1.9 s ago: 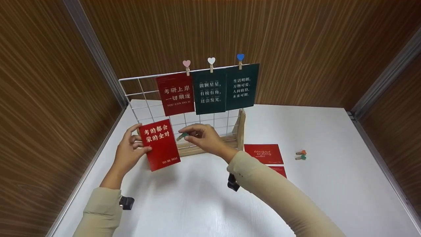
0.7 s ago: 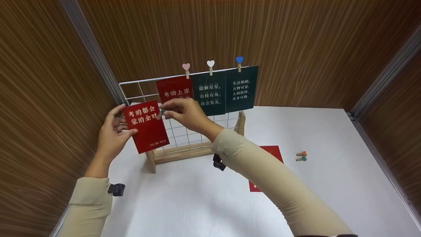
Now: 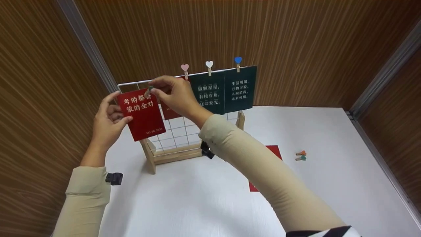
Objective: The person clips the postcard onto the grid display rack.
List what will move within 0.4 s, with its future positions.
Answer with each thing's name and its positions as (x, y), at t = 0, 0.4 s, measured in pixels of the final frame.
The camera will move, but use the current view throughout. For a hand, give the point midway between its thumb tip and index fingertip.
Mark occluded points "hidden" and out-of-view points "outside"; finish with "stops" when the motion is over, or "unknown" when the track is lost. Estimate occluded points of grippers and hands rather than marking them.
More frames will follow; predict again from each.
green heart clothespin: (149, 92) (148, 78)
right hand: (155, 86) (153, 74)

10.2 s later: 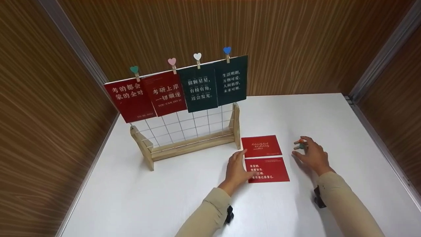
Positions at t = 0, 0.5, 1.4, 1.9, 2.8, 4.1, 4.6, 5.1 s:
red landscape postcard with four lines of Chinese text: (267, 170) (267, 170) (266, 169) (267, 171) (267, 173) (257, 170) (248, 166) (238, 160)
green heart clothespin: (300, 147) (300, 147) (299, 150) (298, 150) (299, 151) (295, 147) (287, 146) (279, 144)
left hand: (255, 158) (254, 160) (252, 163) (253, 164) (253, 164) (245, 161) (236, 157) (227, 153)
right hand: (300, 143) (301, 144) (299, 148) (297, 149) (298, 150) (294, 146) (287, 144) (281, 141)

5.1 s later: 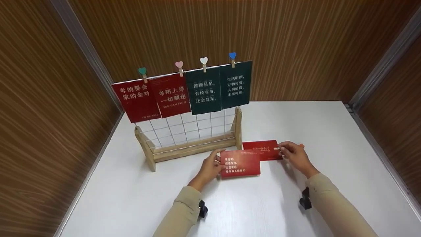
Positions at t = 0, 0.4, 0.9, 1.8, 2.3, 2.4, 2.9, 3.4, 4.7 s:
red landscape postcard with four lines of Chinese text: (240, 163) (230, 159) (216, 154) (194, 152) (185, 150) (184, 149) (176, 145) (172, 141) (169, 137)
green heart clothespin: (280, 148) (270, 143) (257, 140) (236, 146) (224, 146) (222, 145) (210, 138) (202, 129) (189, 119)
left hand: (229, 156) (219, 153) (204, 150) (183, 148) (174, 146) (172, 145) (164, 140) (159, 137) (156, 133)
right hand: (283, 145) (273, 142) (261, 139) (240, 144) (228, 144) (225, 143) (213, 135) (207, 126) (195, 116)

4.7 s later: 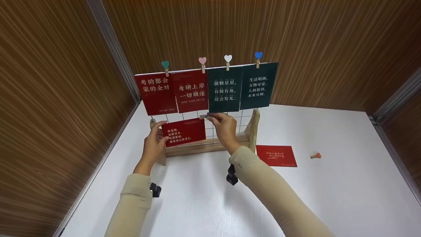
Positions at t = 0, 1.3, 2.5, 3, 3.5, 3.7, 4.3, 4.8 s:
left hand: (171, 128) (171, 126) (171, 125) (170, 131) (169, 139) (170, 142) (183, 147) (201, 148)
right hand: (211, 114) (207, 115) (208, 117) (212, 119) (219, 122) (221, 123) (232, 131) (241, 140)

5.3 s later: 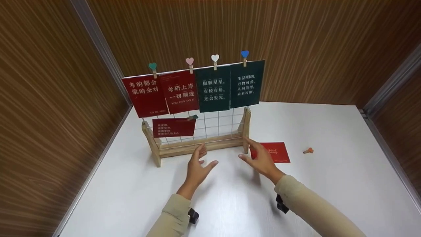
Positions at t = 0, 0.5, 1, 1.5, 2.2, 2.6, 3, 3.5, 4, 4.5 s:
left hand: (214, 150) (231, 153) (246, 154) (254, 156) (263, 157) (266, 158) (267, 158) (266, 158) (264, 159) (263, 160)
right hand: (246, 145) (259, 149) (275, 146) (293, 143) (307, 145) (308, 146) (309, 147) (309, 148) (310, 148) (309, 152)

